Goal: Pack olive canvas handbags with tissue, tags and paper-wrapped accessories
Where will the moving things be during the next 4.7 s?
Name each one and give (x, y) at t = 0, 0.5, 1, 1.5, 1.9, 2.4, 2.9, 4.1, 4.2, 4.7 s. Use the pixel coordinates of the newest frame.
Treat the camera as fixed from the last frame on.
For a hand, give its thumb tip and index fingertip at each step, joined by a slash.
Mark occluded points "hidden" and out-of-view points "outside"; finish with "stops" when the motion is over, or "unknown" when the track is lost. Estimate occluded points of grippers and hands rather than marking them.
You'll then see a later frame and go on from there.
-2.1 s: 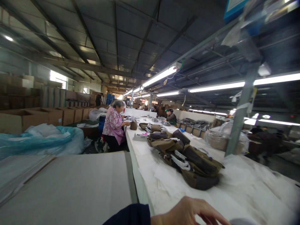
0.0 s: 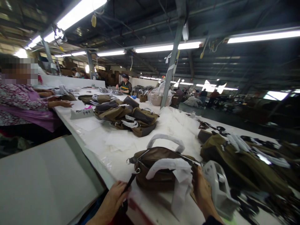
olive canvas handbag with wrapped handles: (163, 169) (166, 166) (162, 165) (160, 161) stops
coiled dark shoulder strap with white paper band: (123, 201) (121, 173) (119, 175) (120, 174) (120, 174) (121, 175) (124, 175) (130, 179) (129, 177) (130, 181)
left hand: (130, 193)/(133, 191) (133, 149)/(135, 150) (124, 168)/(124, 155) (120, 174)/(123, 159) (116, 181)/(118, 168) (114, 184)/(123, 175) (121, 185)/(124, 180) (130, 191)/(135, 188) (130, 190)/(135, 190) (134, 187)/(136, 182)
right hand: (199, 168)/(193, 164) (200, 167)/(192, 164) (195, 168)/(188, 164) (195, 169)/(188, 165) (197, 172)/(190, 168) (196, 176)/(189, 172) (178, 196)/(176, 191) (131, 178)/(135, 187) (129, 176)/(133, 185) (139, 179)/(143, 188)

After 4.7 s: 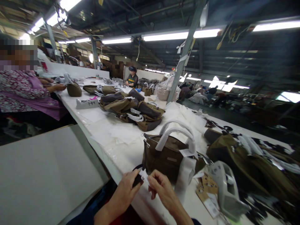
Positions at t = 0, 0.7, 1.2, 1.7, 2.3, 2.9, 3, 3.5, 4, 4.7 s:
left hand: (142, 182)/(143, 178) (129, 167)/(134, 169) (134, 165)/(136, 170) (137, 163)/(138, 172) (141, 167)/(142, 166) (143, 170)/(145, 168) (143, 169)/(145, 171) (146, 165)/(149, 162) (143, 163)/(147, 163) (142, 164)/(145, 164)
right hand: (148, 176)/(152, 184) (149, 178)/(150, 185) (152, 173)/(153, 180) (159, 168)/(160, 166) (148, 174)/(153, 182) (150, 175)/(151, 173) (150, 175)/(151, 173) (150, 176)/(151, 179) (153, 175)/(156, 180) (154, 171)/(154, 177)

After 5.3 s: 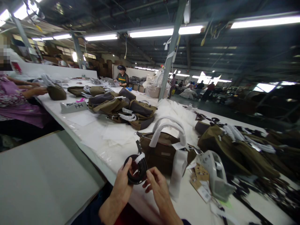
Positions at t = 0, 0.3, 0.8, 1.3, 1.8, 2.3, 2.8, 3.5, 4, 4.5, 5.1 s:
left hand: (134, 159)/(136, 159) (134, 161)/(137, 160) (133, 161)/(136, 161) (134, 161)/(136, 162) (135, 161)/(140, 163) (137, 162)/(140, 165) (146, 173)/(144, 166) (141, 165)/(141, 165) (139, 165)/(140, 159) (138, 168)/(139, 156) (134, 163)/(138, 158)
right hand: (149, 171)/(147, 178) (151, 161)/(149, 156) (146, 159)/(142, 157) (145, 163)/(143, 162) (146, 162)/(146, 167) (152, 157)/(152, 163) (146, 159)/(146, 163) (146, 164)/(148, 170) (146, 166)/(145, 174) (147, 162)/(148, 170) (146, 163)/(147, 170)

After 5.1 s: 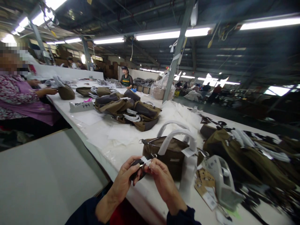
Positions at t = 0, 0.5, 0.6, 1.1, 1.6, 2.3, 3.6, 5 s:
coiled dark shoulder strap with white paper band: (139, 169) (143, 169) (144, 169) (143, 176) (146, 176) (146, 178) (149, 173) (148, 180)
left hand: (139, 164)/(142, 159) (137, 160)/(143, 156) (138, 161)/(144, 157) (147, 163)/(149, 168) (149, 166)/(151, 166) (146, 161)/(148, 172) (156, 172)/(156, 168) (148, 164)/(143, 157)
right hand: (151, 164)/(152, 172) (153, 170)/(151, 179) (152, 172)/(151, 181) (150, 175)/(153, 188) (157, 177)/(157, 190) (152, 164)/(153, 175) (157, 170)/(156, 166) (157, 175)/(153, 167)

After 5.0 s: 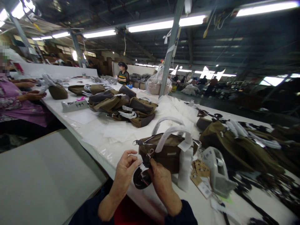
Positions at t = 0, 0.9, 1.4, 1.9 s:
left hand: (141, 160)/(137, 154) (142, 160)/(141, 156) (146, 166)/(142, 158) (146, 175)/(149, 161)
right hand: (153, 170)/(149, 163) (147, 162)/(143, 158) (146, 161)/(145, 163) (151, 162)/(150, 165)

